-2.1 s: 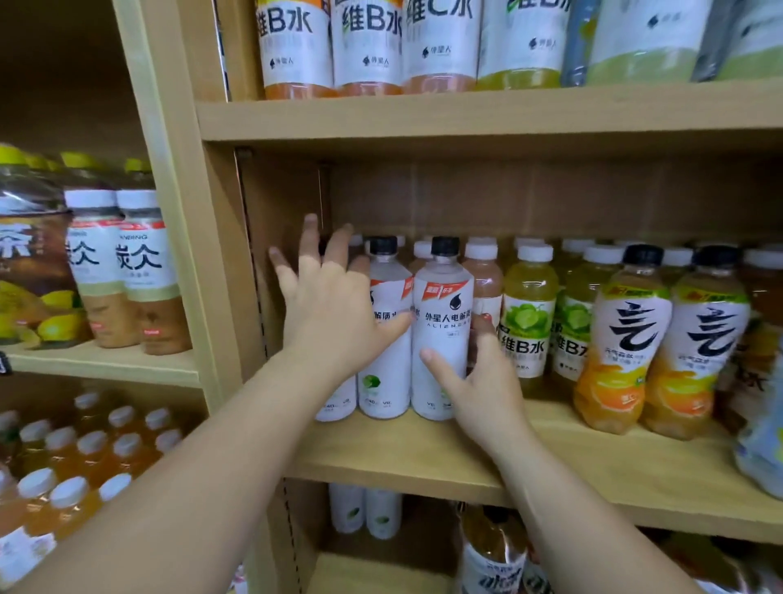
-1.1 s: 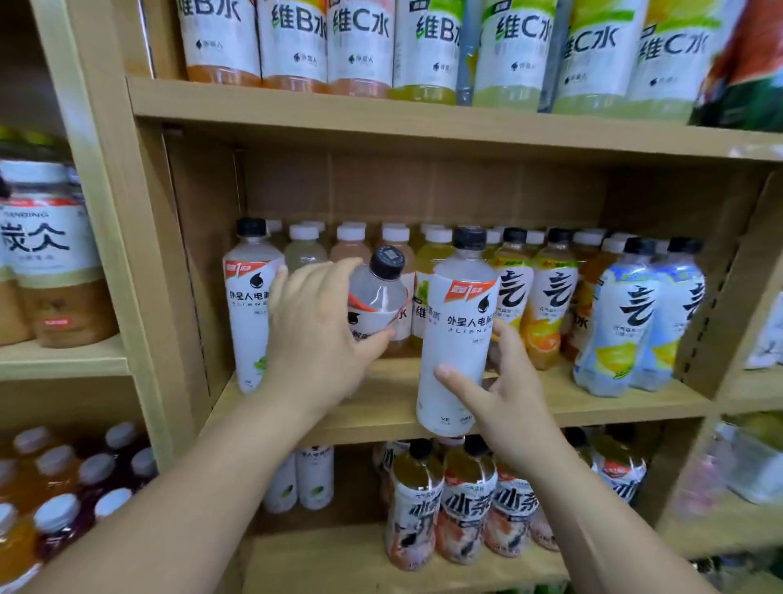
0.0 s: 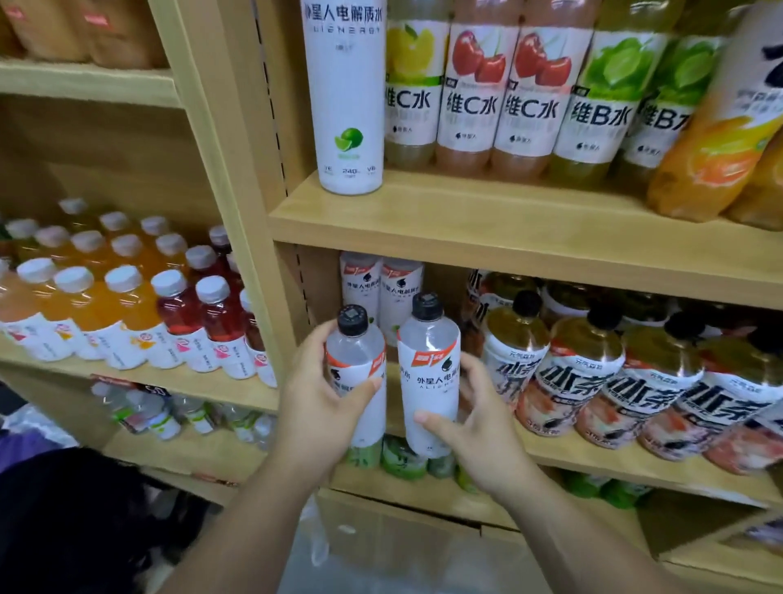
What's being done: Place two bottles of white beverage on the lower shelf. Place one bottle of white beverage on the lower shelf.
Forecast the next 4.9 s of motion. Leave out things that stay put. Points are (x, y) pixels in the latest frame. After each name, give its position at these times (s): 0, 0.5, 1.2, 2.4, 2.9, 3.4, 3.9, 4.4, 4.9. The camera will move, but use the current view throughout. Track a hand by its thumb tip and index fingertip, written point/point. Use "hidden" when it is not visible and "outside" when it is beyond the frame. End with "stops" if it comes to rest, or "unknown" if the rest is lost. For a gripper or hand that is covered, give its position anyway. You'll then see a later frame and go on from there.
white electrolyte water bottle with black cap: (358, 380) (359, 328) (361, 318) (349, 307) (362, 311) stops
white electrolyte water bottle with black cap: (429, 377) (414, 335) (410, 325) (399, 311) stops
white electrolyte water bottle with black cap: (347, 76) (347, 76) (347, 76) (347, 76) (347, 76) (346, 63) (355, 77) (410, 144) (371, 362)
left hand: (377, 375)/(347, 318) (378, 336)/(352, 300) (372, 357)/(341, 331) (361, 376)/(337, 342) (339, 348)/(316, 303) (348, 137)/(309, 83) (347, 134)/(337, 102) (400, 257)/(391, 185) (359, 420)/(354, 377)
right hand: (417, 415)/(439, 355) (398, 366)/(430, 328) (386, 359)/(428, 324) (386, 356)/(416, 330) (409, 336)/(413, 323) (376, 99)/(396, 84) (366, 115)/(382, 82) (432, 240)/(452, 150) (379, 407)/(389, 356)

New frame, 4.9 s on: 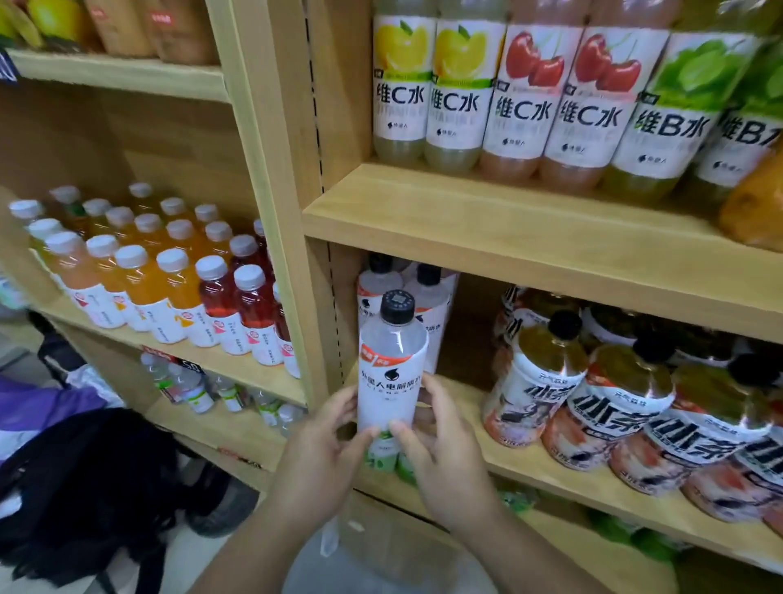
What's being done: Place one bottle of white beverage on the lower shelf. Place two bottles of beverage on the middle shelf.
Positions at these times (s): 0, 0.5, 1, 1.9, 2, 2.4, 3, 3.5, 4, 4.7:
white electrolyte water bottle with black cap: (391, 371) (377, 353) (361, 337) stops
left hand: (373, 429)/(372, 385) (358, 395)/(363, 358) (334, 407)/(342, 359) (520, 297)/(505, 241) (611, 276)/(590, 207) outside outside unknown
right hand: (394, 419)/(410, 368) (376, 393)/(399, 358) (359, 376)/(386, 348) (643, 325)/(647, 300) outside outside outside unknown

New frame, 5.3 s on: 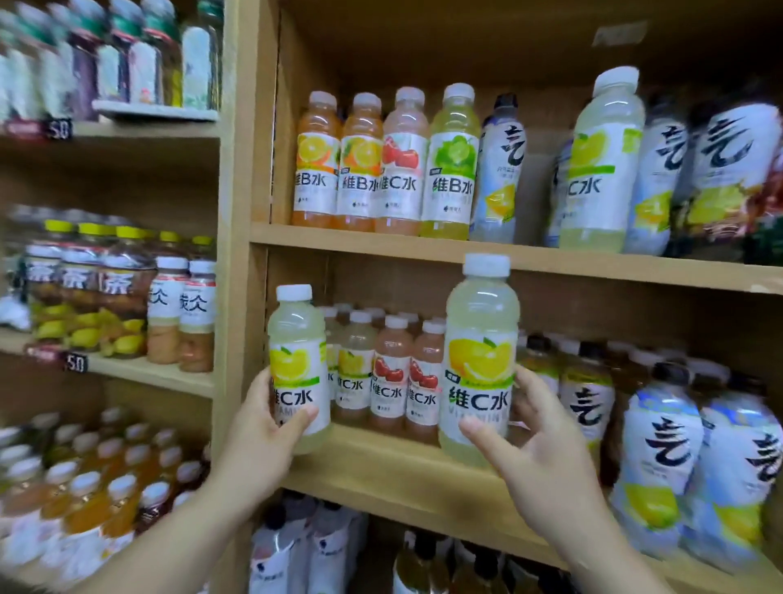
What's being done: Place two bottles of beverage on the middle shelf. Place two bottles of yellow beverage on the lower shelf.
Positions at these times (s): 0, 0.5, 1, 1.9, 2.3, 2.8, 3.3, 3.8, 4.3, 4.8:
pale yellow lemon vitamin C bottle: (298, 367) (305, 379) (302, 375) (300, 361) (298, 351) stops
pale yellow lemon vitamin C bottle: (478, 360) (370, 391) (373, 387) (345, 374) (339, 364) stops
pale yellow lemon vitamin C bottle: (602, 163) (602, 163) (602, 163) (602, 163) (602, 163) (602, 163) (594, 170) (592, 116) (383, 298) (316, 391)
left hand: (312, 408)/(299, 367) (307, 413)/(293, 373) (292, 432)/(278, 398) (318, 438)/(304, 394) (312, 429)/(306, 396) (465, 290)/(461, 245) (594, 185)/(582, 183) (591, 156)/(584, 110) (367, 343)/(364, 284) (302, 425)/(294, 380)
right hand: (457, 423)/(486, 362) (358, 428)/(380, 396) (360, 436)/(376, 402) (333, 417)/(356, 399) (337, 399)/(371, 387) (547, 263)/(561, 262) (601, 199)/(616, 182) (586, 187)/(624, 130) (374, 362)/(397, 292) (308, 433)/(329, 379)

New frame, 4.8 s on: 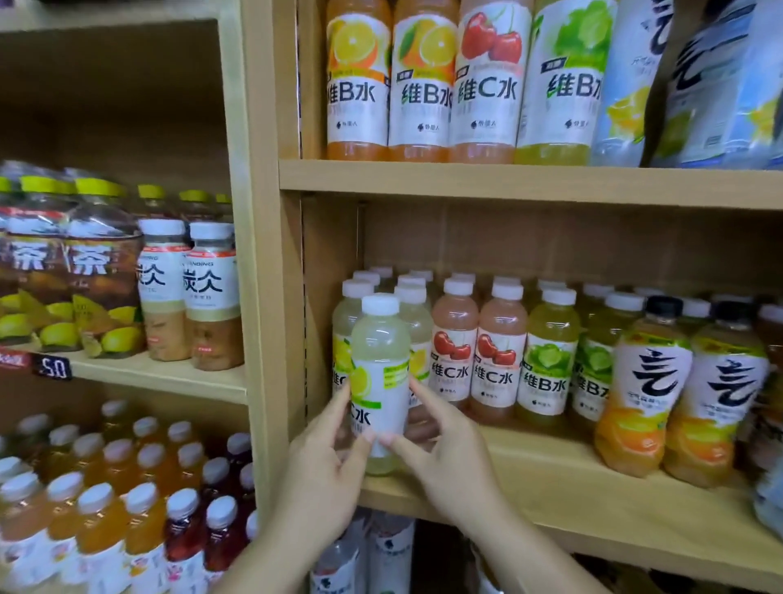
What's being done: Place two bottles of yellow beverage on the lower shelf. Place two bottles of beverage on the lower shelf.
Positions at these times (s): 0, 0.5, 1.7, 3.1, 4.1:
pale yellow lemon vitamin C bottle: (379, 383) (361, 372) (337, 361) (336, 378) (336, 378)
pink cherry vitamin C bottle: (491, 67) (491, 67) hidden (490, 62) (529, 21)
green lime vitamin B bottle: (566, 67) (566, 67) hidden (586, 57) (711, 16)
left hand: (370, 428)/(351, 371) (344, 443)/(339, 391) (349, 469)/(335, 413) (538, 78)/(466, 65) (560, 73)/(504, 3)
right hand: (380, 438)/(398, 369) (362, 431)/(375, 379) (343, 429)/(353, 374) (558, 91)/(590, 96) (678, 66)/(694, 87)

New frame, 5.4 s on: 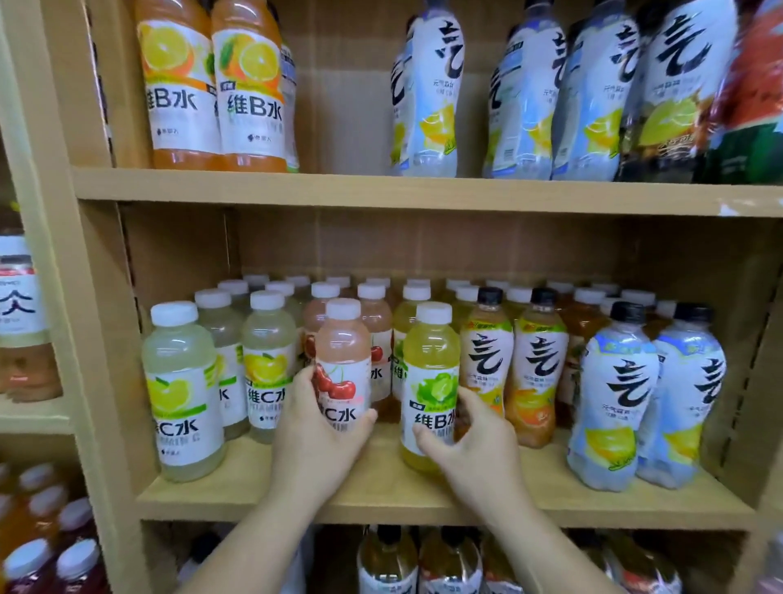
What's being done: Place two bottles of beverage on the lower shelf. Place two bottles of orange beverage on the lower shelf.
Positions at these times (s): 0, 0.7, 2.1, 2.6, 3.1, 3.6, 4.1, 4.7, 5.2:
pink cherry vitamin C bottle: (343, 374) (363, 372) (353, 378) stops
green lime vitamin B bottle: (431, 386) (421, 371) (408, 373) stops
orange vitamin B bottle: (179, 76) (179, 76) (193, 81) (198, 83) (205, 85) (210, 84) (211, 41) (316, 274) (347, 398)
orange vitamin B bottle: (250, 81) (250, 81) (250, 81) (272, 103) (278, 100) (282, 92) (410, 48) (508, 272) (449, 395)
left hand: (372, 417)/(325, 368) (372, 421)/(351, 391) (197, 86)/(157, 67) (209, 114)/(174, 105) (209, 109)/(167, 94) (222, 127)/(158, 46) (222, 89)/outside (333, 352)/(267, 221) (353, 455)/(316, 369)
right hand: (412, 432)/(432, 397) (413, 408)/(428, 408) (240, 69)/(288, 75) (230, 121)/(269, 127) (236, 122)/(259, 123) (238, 114)/(261, 109) (371, 88)/(390, 83) (498, 342)/(510, 297) (440, 443)/(460, 402)

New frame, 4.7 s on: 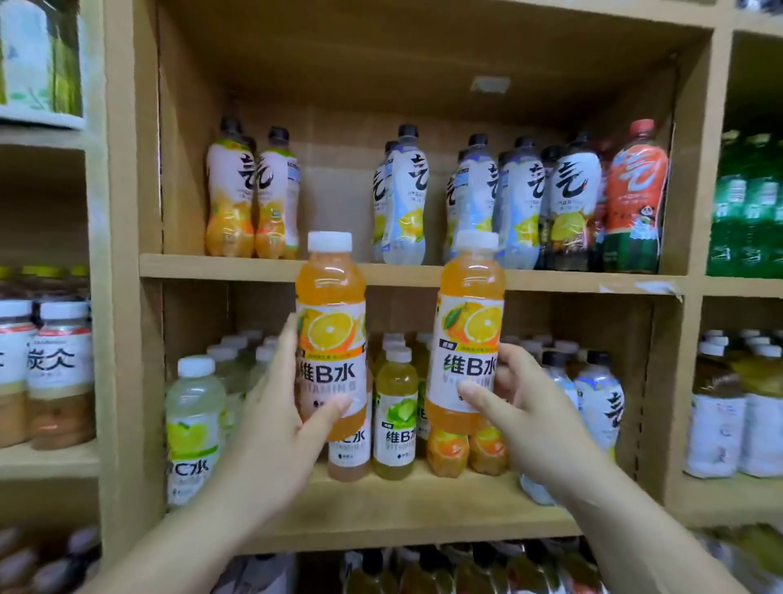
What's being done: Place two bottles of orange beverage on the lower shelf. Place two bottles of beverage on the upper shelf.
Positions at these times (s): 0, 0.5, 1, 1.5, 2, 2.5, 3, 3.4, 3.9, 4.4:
orange vitamin B bottle: (332, 337) (341, 438) (341, 435) stops
orange vitamin B bottle: (466, 333) (424, 433) (416, 432) (404, 429) stops
pale blue sparkling water bottle: (557, 392) (557, 392) (557, 392) (557, 392) (562, 430) (561, 430) (640, 389) (588, 151) (507, 198) (500, 198)
pale blue sparkling water bottle: (598, 410) (598, 410) (598, 410) (598, 410) (607, 426) (604, 429) (687, 384) (672, 154) (565, 197) (554, 199)
left hand: (346, 395)/(306, 303) (346, 488)/(316, 414) (352, 487)/(310, 423) (504, 479)/(473, 430) (559, 471)/(529, 418) (556, 473)/(530, 423) (631, 452)/(584, 381) (591, 212)/(593, 179) (516, 226)/(489, 220) (516, 230)/(482, 205)
right hand: (462, 384)/(468, 352) (419, 474)/(434, 438) (410, 478)/(432, 437) (603, 453)/(626, 433) (595, 457)/(605, 430) (584, 469)/(592, 449) (664, 447)/(649, 402) (653, 199)/(643, 192) (550, 224)/(558, 223) (535, 229)/(555, 234)

